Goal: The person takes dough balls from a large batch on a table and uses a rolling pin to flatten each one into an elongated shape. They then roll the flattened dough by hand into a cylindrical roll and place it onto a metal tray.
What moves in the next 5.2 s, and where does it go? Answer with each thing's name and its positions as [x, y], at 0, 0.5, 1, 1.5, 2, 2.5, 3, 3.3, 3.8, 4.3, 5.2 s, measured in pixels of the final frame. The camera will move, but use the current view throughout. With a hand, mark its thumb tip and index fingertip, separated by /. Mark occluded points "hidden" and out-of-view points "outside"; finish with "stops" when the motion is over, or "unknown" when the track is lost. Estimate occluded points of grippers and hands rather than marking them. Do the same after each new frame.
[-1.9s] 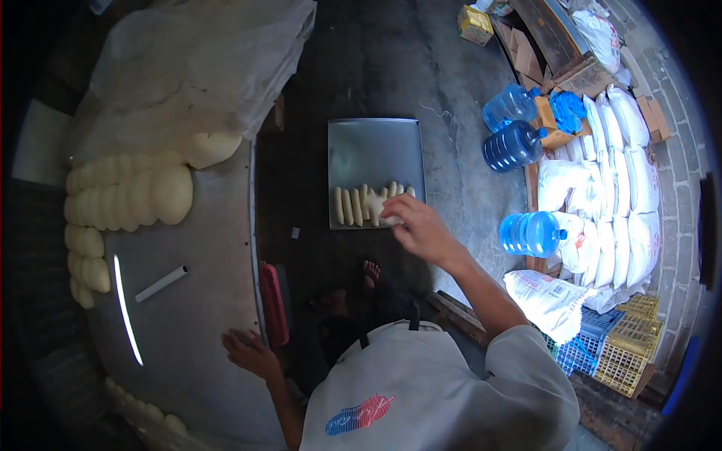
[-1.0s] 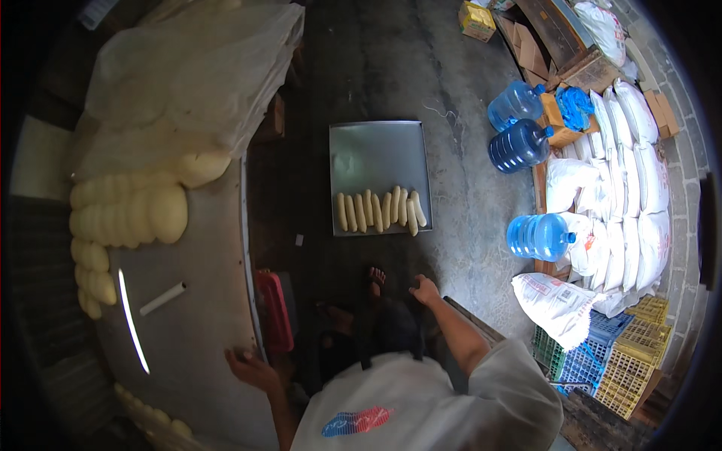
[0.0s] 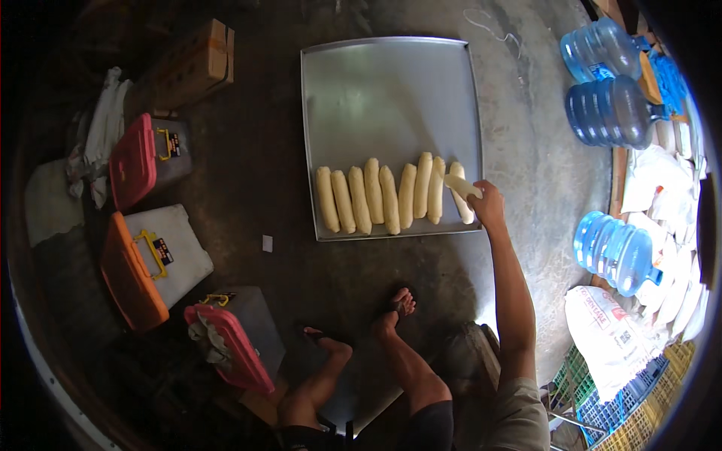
white rolling pin: [89, 425] [89, 425] [89, 425] [89, 425] [89, 425] [91, 416] [91, 413] [91, 413] [91, 413] [91, 413] outside
piece of pale dough: [63, 376] [63, 376] [63, 376] [63, 376] [63, 376] [63, 376] [63, 376] [63, 362] hidden outside outside
left hand: outside outside outside outside outside/[155, 450] outside outside outside outside outside outside
right hand: [470, 197]/[476, 185] [432, 296]/[445, 287] [375, 374]/[383, 362] [267, 414]/[280, 389] unknown

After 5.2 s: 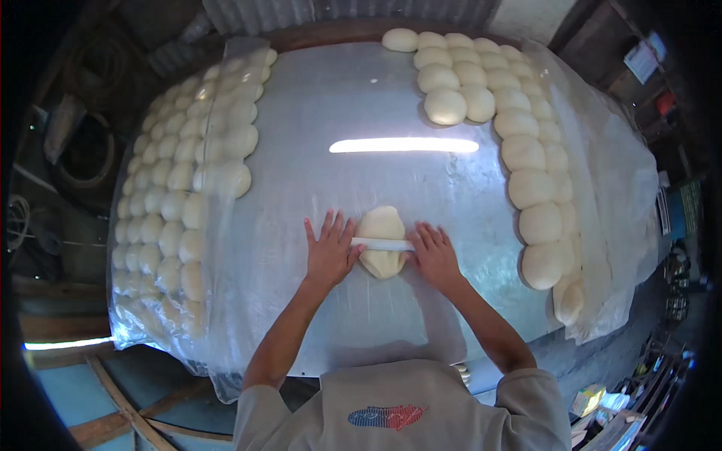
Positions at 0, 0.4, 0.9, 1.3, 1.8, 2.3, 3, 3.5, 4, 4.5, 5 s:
white rolling pin: [384, 245] [376, 189] [375, 151] [381, 207] [383, 230] [387, 279] [394, 310] [505, 262] stops
piece of pale dough: [381, 240] [380, 216] [381, 207] [381, 202] [378, 205] [381, 226] [379, 240] [379, 240] [383, 235] [420, 247] [399, 193]
left hand: [358, 243]/[348, 216] [350, 161]/[335, 142] [350, 116]/[336, 103] [368, 180]/[342, 157] [368, 195]/[328, 179] [364, 256]/[323, 241] [348, 333]/[314, 313] [356, 193]/[335, 177] [367, 160]/[363, 162] [348, 160]/[346, 160] [356, 224]/[360, 220]
right hand: [407, 257]/[413, 232] [395, 166]/[412, 134] [400, 150]/[402, 139] [396, 188]/[406, 156] [396, 187]/[419, 158] [400, 253]/[417, 224] [429, 326]/[433, 310] [462, 260]/[467, 244] [388, 166]/[390, 163] [464, 162]/[458, 153] [440, 208]/[439, 204]

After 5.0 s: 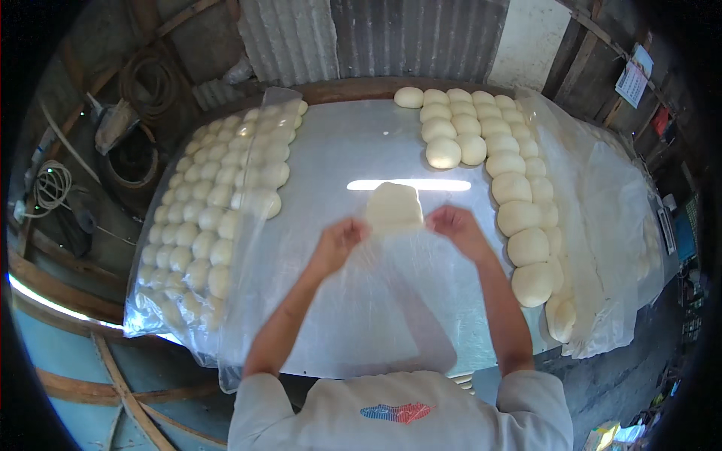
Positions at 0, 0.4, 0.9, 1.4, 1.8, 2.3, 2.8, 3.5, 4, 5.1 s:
piece of pale dough: [394, 210] [398, 256] [398, 261] [396, 266] [398, 266] [397, 265] [397, 265] [393, 259] [396, 261] [395, 267]
left hand: [362, 235]/[365, 232] [378, 330]/[382, 318] [379, 347]/[375, 326] [362, 361]/[359, 339] [355, 356]/[351, 338] unknown
right hand: [428, 225]/[428, 222] [415, 329]/[411, 312] [411, 348]/[417, 331] [380, 346]/[392, 326] [387, 349]/[400, 330] [373, 342]/[387, 323] [365, 356]/[379, 337] [395, 295]/[401, 276] [410, 225]/[403, 215] [412, 217]/[407, 206]

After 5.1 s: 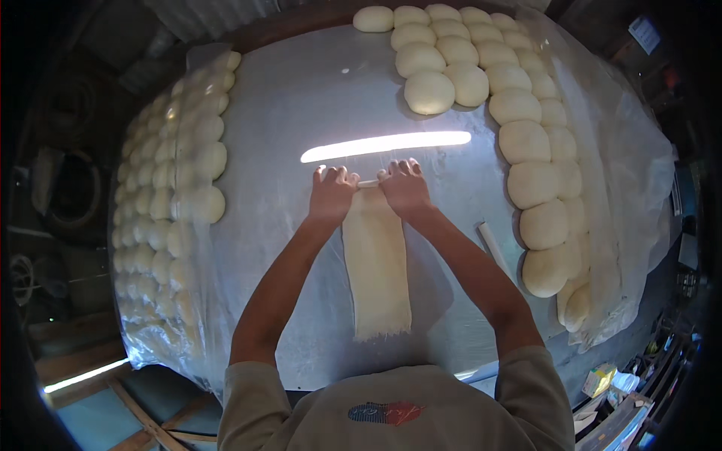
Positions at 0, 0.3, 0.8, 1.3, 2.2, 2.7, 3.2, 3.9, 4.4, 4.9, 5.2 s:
piece of pale dough: [376, 257] [378, 268] [379, 269] [376, 272] [376, 281] [383, 292] [378, 307] [382, 274] [377, 252] [371, 275] [376, 280]
left hand: [348, 191]/[349, 184] [349, 238]/[352, 219] [382, 265]/[363, 227] [374, 292]/[353, 256] [359, 282]/[333, 251] [372, 316]/[349, 278] [365, 358]/[346, 321] [348, 322]/[364, 302] [378, 231]/[362, 203] [356, 294]/[338, 259] [377, 302]/[355, 259]
right hand: [391, 187]/[383, 171] [396, 232]/[396, 212] [382, 268]/[392, 233] [385, 276]/[397, 241] [385, 288]/[398, 254] [392, 310]/[408, 273] [402, 340]/[417, 311] [416, 312]/[403, 293] [369, 244]/[369, 215] [379, 293]/[383, 260] [357, 292]/[361, 258]

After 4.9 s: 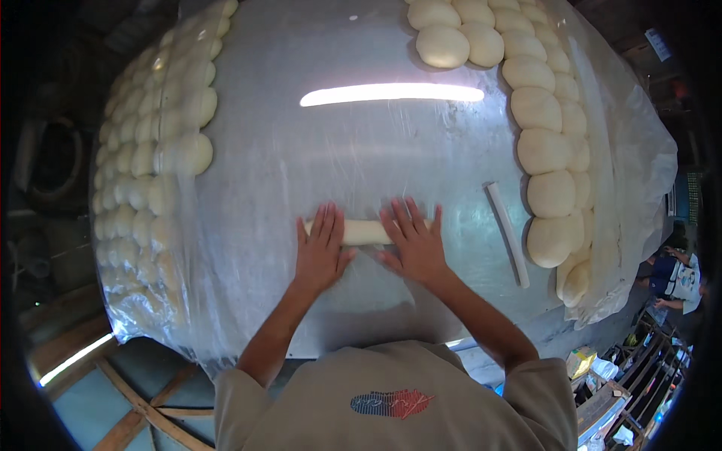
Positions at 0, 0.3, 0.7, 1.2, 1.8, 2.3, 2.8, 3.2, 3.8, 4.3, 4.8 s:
piece of pale dough: [368, 232] [373, 236] [378, 220] [372, 236] [379, 240] [427, 284] [486, 363] [460, 361] [460, 361] hidden hidden
left hand: [354, 250]/[337, 211] [381, 259]/[358, 210] [375, 209]/[361, 180] [363, 257]/[350, 221] [320, 320]/[297, 297] [373, 317]/[367, 280] [396, 311]/[400, 286] unknown
right hand: [381, 250]/[386, 214] [356, 248]/[364, 210] [377, 210]/[384, 180] [392, 254]/[400, 220] [327, 289]/[325, 274] [447, 377]/[469, 362] [502, 410]/[510, 406] [397, 395]/[400, 390] [444, 372]/[446, 368] [452, 282]/[456, 271] [363, 31]/[374, 2]

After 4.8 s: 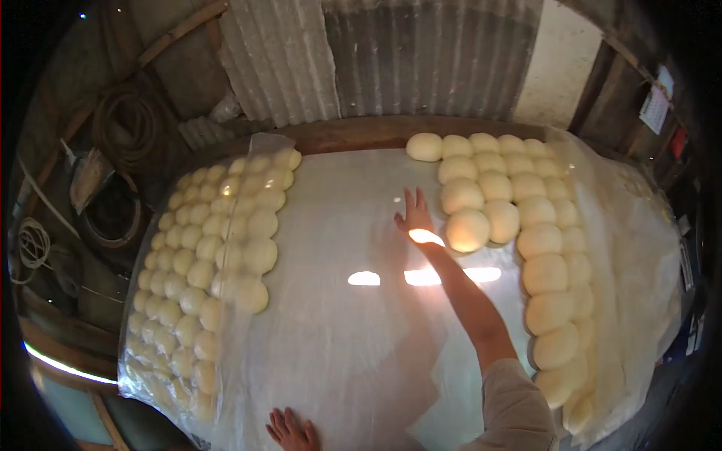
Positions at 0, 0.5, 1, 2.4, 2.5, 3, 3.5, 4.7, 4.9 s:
white rolling pin: [509, 387] [509, 387] [509, 387] [509, 387] [509, 387] [399, 364] [382, 321] [383, 335] [379, 351]
piece of pale dough: [424, 147] [419, 149] [401, 201] [379, 359] [379, 359] [379, 359] [381, 344] [382, 335] [377, 334]
left hand: [307, 423]/[285, 410] [306, 435]/[281, 421] [308, 428]/[283, 414] [373, 349]/[343, 325] [352, 355]/[321, 333] [361, 369]/[337, 334] [354, 299]/[338, 281] [365, 318]/[346, 293] [368, 335]/[349, 309]
right hand: [396, 216]/[406, 188] [413, 161]/[417, 145] [421, 226]/[421, 207] [404, 343]/[419, 320] [446, 356]/[475, 335] [409, 382]/[417, 360] [402, 292]/[420, 262] [396, 329]/[415, 294] [384, 351]/[404, 316]

